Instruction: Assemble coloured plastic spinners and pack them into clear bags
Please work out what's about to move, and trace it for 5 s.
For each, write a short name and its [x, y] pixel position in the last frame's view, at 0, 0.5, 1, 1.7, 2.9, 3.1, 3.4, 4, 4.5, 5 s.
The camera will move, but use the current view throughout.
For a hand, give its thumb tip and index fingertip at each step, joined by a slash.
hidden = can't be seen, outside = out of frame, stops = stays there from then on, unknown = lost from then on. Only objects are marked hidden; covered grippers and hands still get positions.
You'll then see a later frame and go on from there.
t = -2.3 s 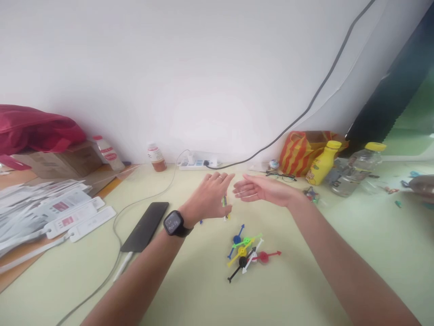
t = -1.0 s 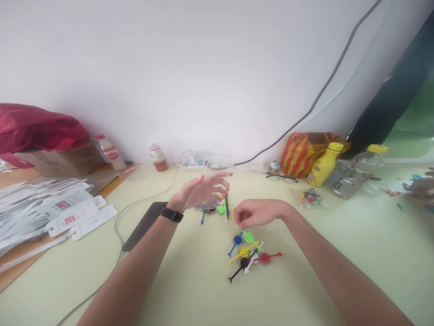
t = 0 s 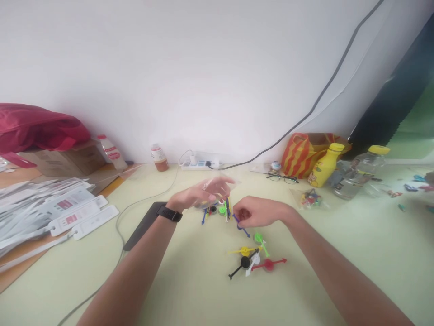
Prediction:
clear plastic bag: [220, 187] [225, 192] [229, 198] [229, 202] [231, 199] [230, 197] [230, 197] [231, 199] [231, 202] [231, 203]
blue spinner: [240, 225] [264, 168] [246, 188] [249, 189] [229, 209] [226, 207] [225, 206] [226, 208] [229, 212] [229, 214]
green spinner: [258, 238] [258, 238] [258, 238] [258, 238] [258, 238] [258, 238] [258, 234] [269, 173] [242, 197] [242, 204]
left hand: [216, 202]/[236, 184] [225, 207]/[243, 192] [233, 207]/[250, 197] [238, 206]/[249, 197] [238, 201]/[250, 194] [236, 199]/[247, 193] [233, 197]/[245, 193] [236, 200]/[248, 196] [239, 204]/[251, 201] [241, 208]/[252, 202]
right hand: [243, 228]/[243, 226] [269, 168]/[270, 166] [253, 185]/[250, 188] [255, 189]/[252, 193] [260, 184]/[257, 186] [260, 214]/[257, 215] [254, 226]/[254, 225] [285, 173]/[280, 172] [252, 192]/[248, 195] [248, 198]/[245, 201]

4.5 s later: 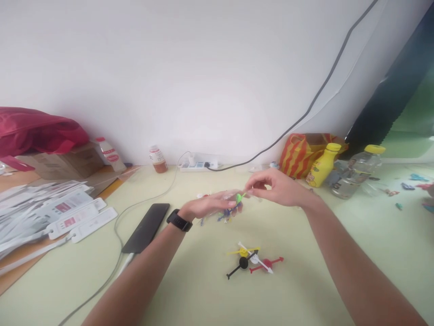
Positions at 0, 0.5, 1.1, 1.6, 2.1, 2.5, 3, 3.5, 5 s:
clear plastic bag: [229, 203] [229, 204] [230, 203] [233, 201] [232, 188] [234, 184] [233, 179] [234, 181] [247, 193]
blue spinner: [227, 213] [227, 215] [227, 213] [230, 209] [227, 195] [229, 193] [222, 189] hidden hidden
green spinner: [239, 197] [239, 205] [239, 204] [237, 202] [234, 187] [234, 188] [224, 180] [224, 183] [238, 199]
white spinner: [254, 258] [254, 258] [254, 258] [254, 258] [254, 258] [254, 258] [254, 258] [248, 240] [255, 178]
left hand: [237, 205]/[249, 201] [238, 209]/[250, 203] [239, 205]/[251, 200] [235, 186]/[249, 200] [231, 184]/[240, 192] [230, 183]/[240, 192] [228, 179]/[232, 182] [233, 187]/[234, 186] [246, 212]/[249, 203]
right hand: [250, 192]/[246, 196] [246, 198]/[243, 201] [256, 211]/[250, 205] [259, 185]/[257, 186] [260, 170]/[256, 166] [259, 171]/[254, 171] [244, 233]/[241, 229] [238, 235]/[235, 235] [267, 170]/[262, 171]

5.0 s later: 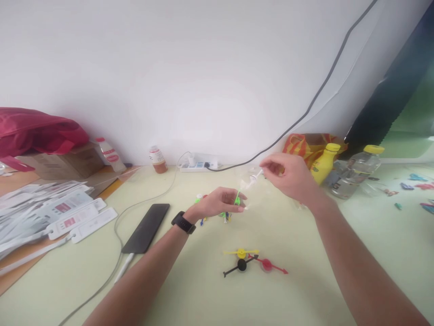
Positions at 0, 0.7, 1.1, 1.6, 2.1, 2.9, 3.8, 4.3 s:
clear plastic bag: [247, 193] [246, 189] [236, 180] [232, 181] [245, 193] [246, 195] [229, 185] [239, 191]
green spinner: [237, 199] [233, 191] [225, 183] [222, 185] [235, 196] [240, 198] [220, 185] [229, 193]
white spinner: [254, 178] [241, 195] [232, 191] hidden hidden hidden hidden hidden
yellow spinner: [241, 254] [241, 254] [241, 254] [224, 220] [263, 161] [250, 203] [232, 188] [238, 196]
red spinner: [267, 264] [267, 264] [267, 264] [267, 264] [267, 264] [267, 264] [267, 265] [254, 185]
left hand: [245, 212]/[248, 203] [240, 196]/[244, 190] [235, 185]/[235, 180] [235, 187]/[233, 181] [248, 207]/[247, 196] [249, 206]/[246, 199] [238, 187]/[234, 178] [247, 203]/[245, 195]
right hand: [266, 170]/[261, 171] [263, 166]/[259, 167] [243, 243]/[239, 241] [234, 232]/[221, 230] [269, 155]/[272, 150] [257, 175]/[255, 175] [266, 270]/[257, 269] [261, 180]/[254, 177]

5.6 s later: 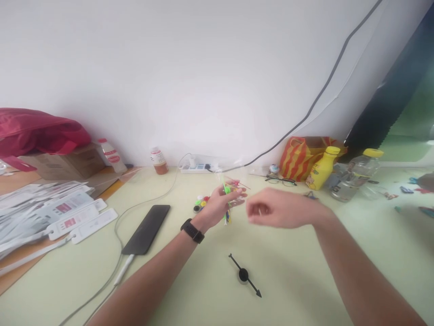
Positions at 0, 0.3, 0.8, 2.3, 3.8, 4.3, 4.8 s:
clear plastic bag: [235, 188] [237, 188] [241, 200] [247, 203] [242, 197] stops
green spinner: [227, 189] [229, 192] [237, 203] [243, 204] [239, 197] [236, 200] [237, 201]
red spinner: [239, 187] [242, 190] [248, 205] [256, 207] [252, 195] [248, 199] [251, 200]
black spinner: [243, 274] [243, 274] [250, 189] [243, 196] [243, 189] [239, 192] [240, 193]
left hand: [242, 191]/[241, 185] [245, 196]/[242, 188] [250, 208]/[248, 199] [256, 211]/[256, 201] [240, 184]/[241, 182] [231, 182]/[231, 181] [224, 177]/[226, 177]
right hand: [251, 221]/[255, 223] [235, 273]/[229, 267] [257, 177]/[252, 175] [252, 192]/[246, 186] [247, 182]/[248, 183] [251, 178]/[246, 173] [253, 178]/[250, 175]

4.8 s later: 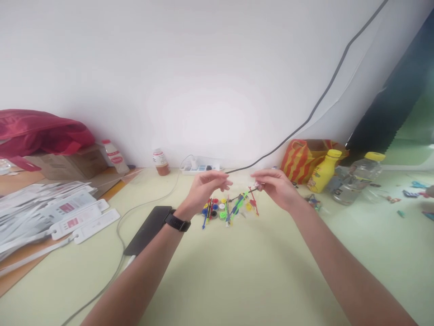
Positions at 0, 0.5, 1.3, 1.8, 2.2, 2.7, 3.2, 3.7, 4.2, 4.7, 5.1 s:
clear plastic bag: [242, 200] [239, 194] [238, 195] [240, 193] [238, 191] [238, 195] [235, 206] [243, 213] [264, 231] [333, 232] [332, 231]
blue spinner: [235, 209] hidden hidden hidden hidden hidden [223, 214] [233, 219] [254, 234] hidden hidden
green spinner: [239, 203] [236, 198] [235, 197] [236, 195] [234, 193] [234, 196] [230, 208] [239, 214] [262, 231] hidden hidden
yellow spinner: [249, 206] [244, 199] [243, 199] [244, 197] [242, 194] [244, 198] [239, 208] [248, 219] hidden hidden hidden
red spinner: [254, 202] [248, 196] [248, 196] [249, 194] [247, 190] [249, 195] [245, 206] [255, 216] [276, 236] [314, 239] [343, 241]
black spinner: [243, 195] [238, 190] [239, 189] [239, 187] [238, 185] [238, 188] [235, 200] [244, 207] [265, 227] [296, 227] [326, 227]
left hand: [226, 179]/[228, 178] [232, 183]/[229, 173] [228, 180]/[229, 179] [229, 181]/[230, 178] [230, 181]/[229, 177] [232, 182]/[233, 179] [238, 191]/[238, 196] [241, 198]/[235, 204] [233, 207]/[228, 212] [214, 190]/[210, 194] [210, 194]/[208, 195]
right hand: [255, 180]/[252, 177] [249, 181]/[250, 174] [253, 179]/[250, 178] [251, 177]/[251, 177] [252, 179]/[250, 178] [248, 179]/[245, 180] [243, 191]/[243, 198] [249, 198]/[255, 206] [272, 224]/[281, 235] [334, 244]/[332, 251] [297, 230]/[297, 234]

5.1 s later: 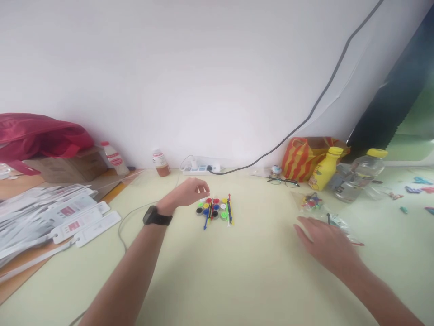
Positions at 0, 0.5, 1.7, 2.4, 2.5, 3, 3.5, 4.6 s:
green plastic disc: [224, 215] hidden [250, 231] [240, 240] [241, 240] hidden hidden [228, 216]
black plastic disc: [215, 214] hidden [241, 229] [234, 226] stops
white plastic disc: [223, 206] hidden hidden [245, 229] stops
bunch of plastic arrows: [230, 210] [223, 210] [257, 223] [255, 231] [257, 238] [258, 232] [266, 227] [266, 227]
green plastic arrow: hidden hidden hidden hidden hidden [247, 240] [244, 238] [240, 246]
left hand: [211, 195]/[209, 195] [210, 196]/[209, 199] [218, 209]/[217, 197] [226, 194]/[226, 182] [227, 198]/[229, 186] [242, 239]/[245, 218] [239, 239]/[243, 219] [233, 218]/[230, 215]
right hand: [299, 229]/[299, 232] [218, 218]/[210, 212] [244, 234]/[238, 223] [240, 234]/[231, 218] [248, 232]/[241, 211] [253, 234]/[245, 216] [259, 229]/[260, 234] [251, 245]/[253, 249]

